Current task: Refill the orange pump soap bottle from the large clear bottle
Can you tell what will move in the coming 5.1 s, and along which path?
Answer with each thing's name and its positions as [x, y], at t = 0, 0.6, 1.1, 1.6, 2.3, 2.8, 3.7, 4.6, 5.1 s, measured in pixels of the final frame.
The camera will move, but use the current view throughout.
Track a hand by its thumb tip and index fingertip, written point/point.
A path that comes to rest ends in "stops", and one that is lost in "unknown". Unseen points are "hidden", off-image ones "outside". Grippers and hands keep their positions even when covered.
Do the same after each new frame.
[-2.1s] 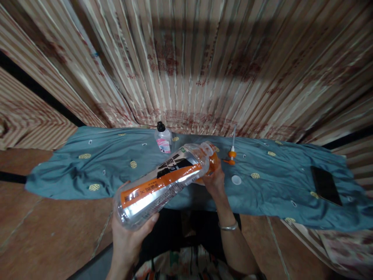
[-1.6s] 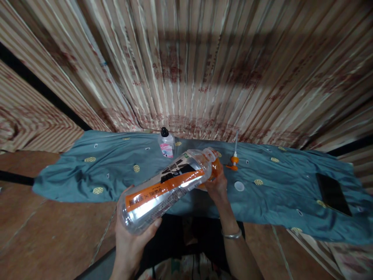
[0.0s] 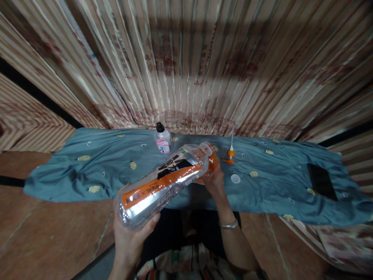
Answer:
left hand: [157, 206]/[131, 187] [156, 209]/[131, 190] [155, 209]/[130, 188] [156, 204]/[132, 184] [154, 208]/[133, 184] [151, 208]/[133, 180] [148, 204]/[129, 177] [147, 205]/[129, 181] [149, 206]/[129, 181]

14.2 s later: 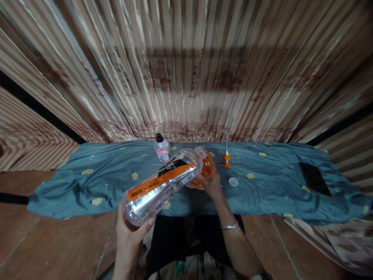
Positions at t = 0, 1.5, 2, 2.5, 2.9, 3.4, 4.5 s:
left hand: [153, 211]/[134, 193] [154, 210]/[135, 191] [151, 208]/[133, 182] [152, 209]/[133, 183] [154, 208]/[134, 185] stops

